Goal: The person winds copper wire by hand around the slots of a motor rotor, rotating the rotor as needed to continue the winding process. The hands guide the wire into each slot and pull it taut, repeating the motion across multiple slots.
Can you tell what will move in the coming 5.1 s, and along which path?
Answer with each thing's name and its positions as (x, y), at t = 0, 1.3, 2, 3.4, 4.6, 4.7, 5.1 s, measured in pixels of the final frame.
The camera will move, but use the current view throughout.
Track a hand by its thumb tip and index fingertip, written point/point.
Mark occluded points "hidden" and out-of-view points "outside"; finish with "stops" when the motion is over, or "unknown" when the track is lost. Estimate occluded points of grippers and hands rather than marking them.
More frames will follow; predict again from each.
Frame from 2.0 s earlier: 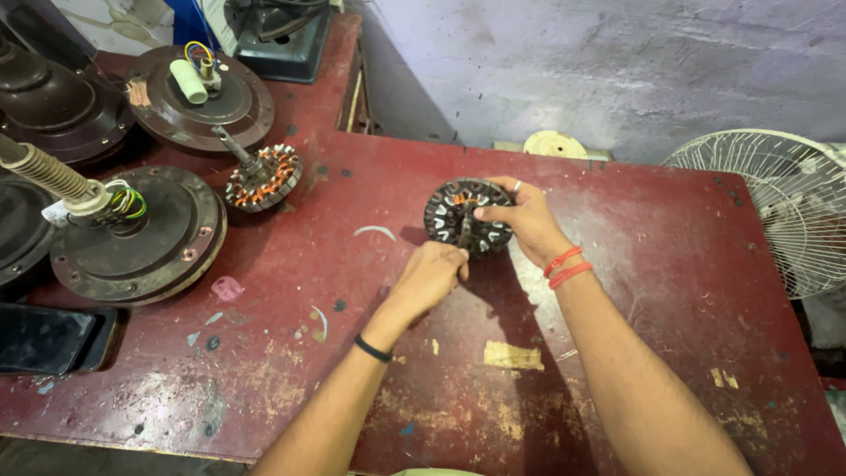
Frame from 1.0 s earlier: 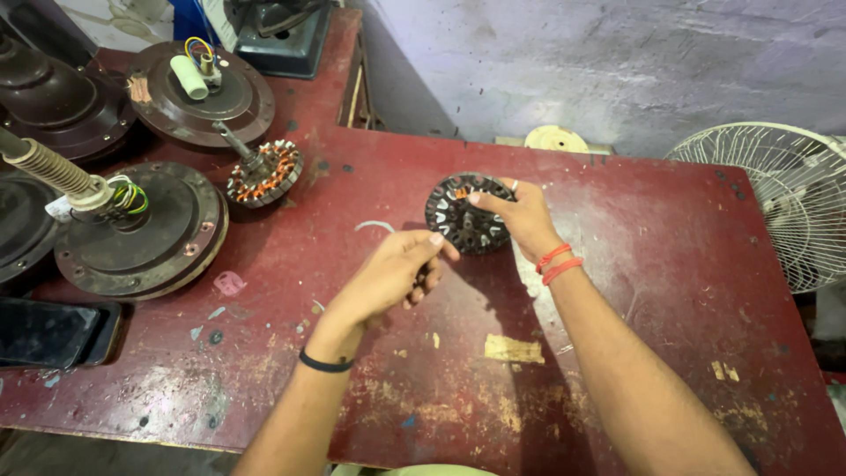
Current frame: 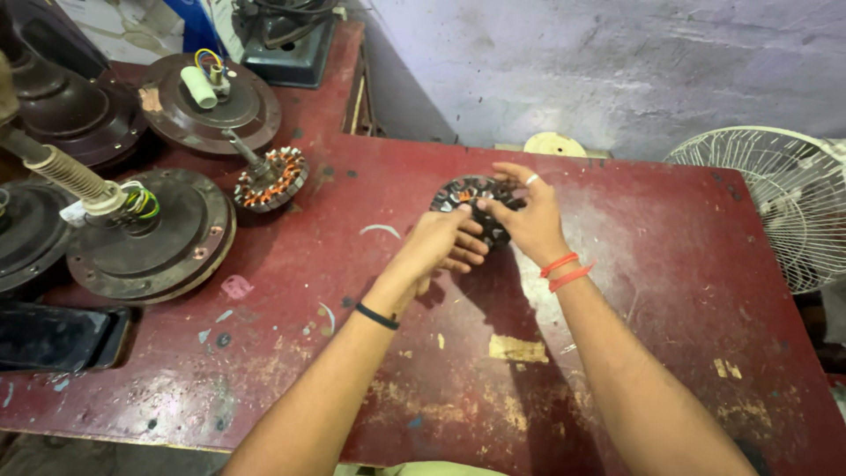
left hand: (464, 208)/(475, 235) (464, 179)/(473, 205) (466, 184)/(471, 207) (458, 221)/(457, 244) (455, 269)/(451, 292) (457, 273)/(453, 294) (467, 262)/(462, 282)
right hand: (481, 202)/(493, 169) (489, 202)/(487, 174) (485, 208)/(484, 174) (485, 200)/(482, 199) (477, 199)/(475, 192) stops

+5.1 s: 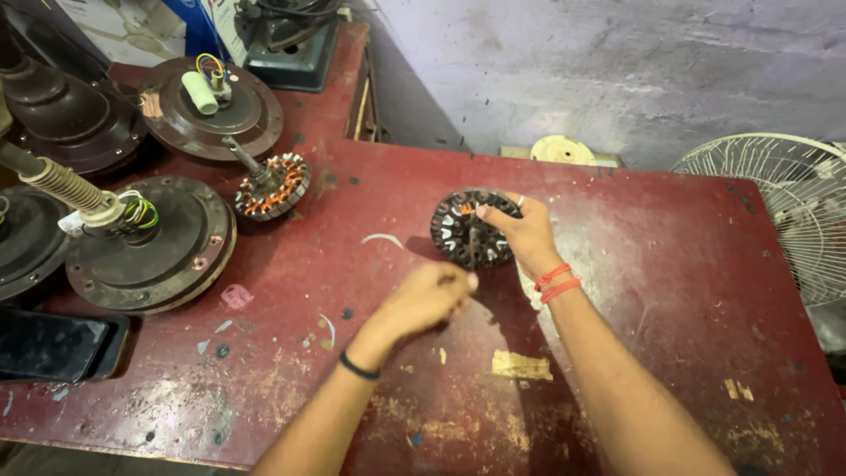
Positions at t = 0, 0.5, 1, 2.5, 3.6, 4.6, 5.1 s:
black slotted motor rotor: (475, 229) (478, 228) (476, 228) (471, 195) (457, 192) (458, 199) (461, 200)
thin copper wire: hidden hidden hidden (465, 226) (464, 209) (462, 241) (444, 246)
left hand: (472, 278)/(466, 297) (466, 227)/(477, 240) (457, 317)/(454, 318) (455, 175)/(469, 164) (456, 175)/(455, 164) (468, 183)/(445, 188) (454, 187)/(441, 194)
right hand: (482, 212)/(479, 202) (486, 212)/(481, 204) (485, 212)/(480, 202) (490, 174)/(494, 156) (470, 209)/(465, 203) (471, 166)/(466, 159) (475, 165)/(483, 158)

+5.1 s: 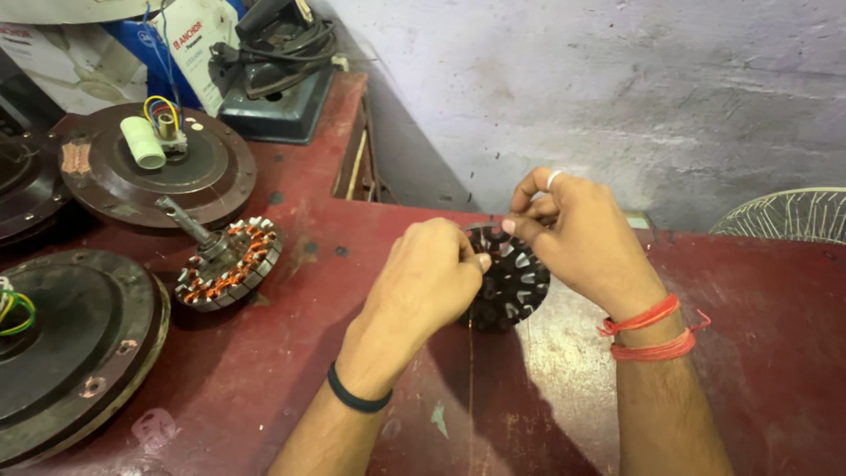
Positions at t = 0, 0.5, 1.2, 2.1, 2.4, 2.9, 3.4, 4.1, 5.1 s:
left hand: (484, 257)/(464, 266) (489, 235)/(469, 253) (492, 254)/(483, 264) (483, 282)/(476, 287) (475, 289)/(469, 289) (498, 293)/(472, 289) (471, 309)/(472, 307) (475, 378)/(483, 381) (475, 313)/(472, 311)
right hand: (512, 225)/(522, 215) (510, 247)/(504, 223) (507, 261)/(490, 235) (510, 267)/(492, 232) (512, 256)/(500, 229) (505, 266)/(497, 257) (507, 273)/(491, 246) (499, 260)/(495, 253) (502, 274)/(475, 245)

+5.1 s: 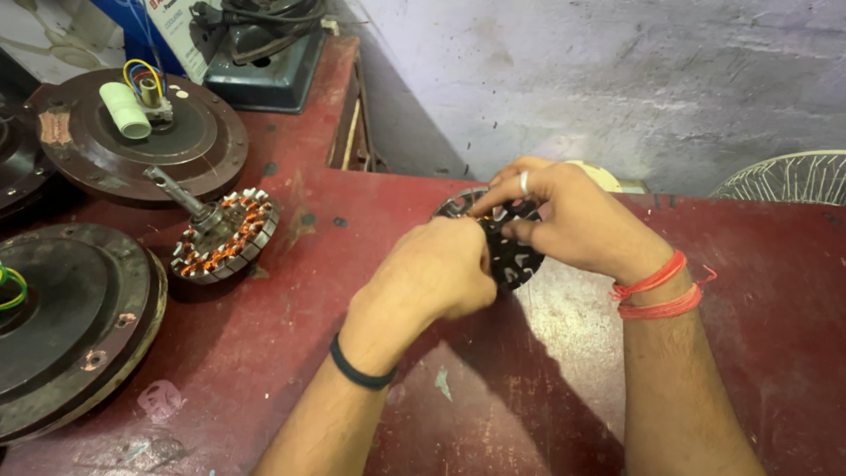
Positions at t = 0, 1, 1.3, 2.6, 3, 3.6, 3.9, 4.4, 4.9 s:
left hand: (474, 279)/(471, 278) (468, 198)/(464, 207) (470, 196)/(459, 219) (475, 199)/(459, 222) (465, 194)/(451, 215) (475, 212)/(466, 228) (477, 225)/(464, 242) (473, 274)/(455, 297) (493, 256)/(473, 261)
right hand: (501, 239)/(473, 209) (496, 232)/(475, 195) (499, 215)/(493, 182) (494, 218)/(493, 185) (492, 215)/(491, 190) (493, 226)/(477, 197) (493, 229)/(478, 206) (496, 233)/(481, 194) (496, 226)/(486, 187)

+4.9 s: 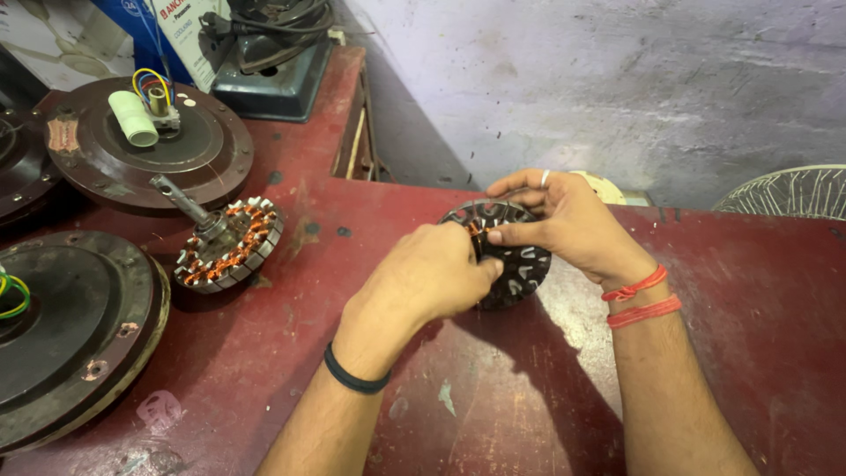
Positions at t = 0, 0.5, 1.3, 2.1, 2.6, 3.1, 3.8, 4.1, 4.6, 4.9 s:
thin copper wire: hidden hidden hidden (481, 265) (473, 299) (465, 336) (459, 338) (478, 331) (470, 334) (473, 336)
left hand: (494, 267)/(475, 272) (471, 277)/(454, 274) (476, 289)/(458, 291) (452, 341)/(460, 347) (483, 358)/(488, 354) (471, 222)/(468, 247) (471, 209)/(466, 220) (476, 214)/(464, 232) (468, 209)/(457, 228) (467, 214)/(459, 237)
right hand: (497, 237)/(487, 198) (498, 238)/(485, 206) (495, 235)/(500, 201) (499, 233)/(502, 195) (485, 261)/(465, 232) (506, 249)/(492, 239) (494, 246)/(469, 193) (510, 229)/(498, 194) (502, 233)/(487, 200) (500, 234)/(483, 204)

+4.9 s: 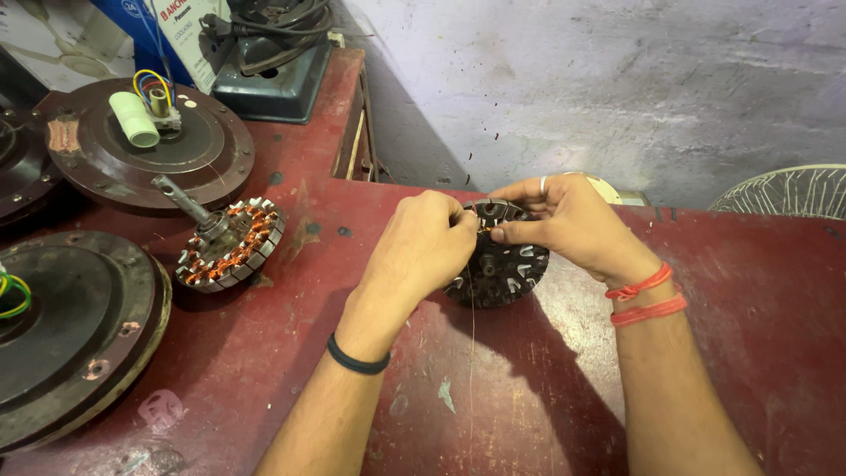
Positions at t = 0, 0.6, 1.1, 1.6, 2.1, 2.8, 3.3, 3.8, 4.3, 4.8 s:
thin copper wire: (473, 336) (475, 336) (476, 337) (466, 343) (469, 350) (491, 325) (486, 348) (491, 277) (494, 333) (469, 335)
left hand: (467, 214)/(460, 237) (469, 218)/(461, 236) (468, 254)/(456, 273) (456, 285)/(457, 300) (469, 298)/(463, 311) (503, 281)/(483, 265) (465, 299)/(467, 299) (470, 352)/(468, 355) (483, 230)/(488, 251) (484, 217)/(475, 229)
right hand: (500, 234)/(484, 204) (491, 237)/(476, 213) (498, 241)/(483, 212) (492, 245)/(482, 223) (492, 230)/(485, 217) (495, 234)/(486, 216) (510, 230)/(504, 223) (502, 243)/(485, 224) (509, 241)/(497, 233) (503, 238)/(486, 213)

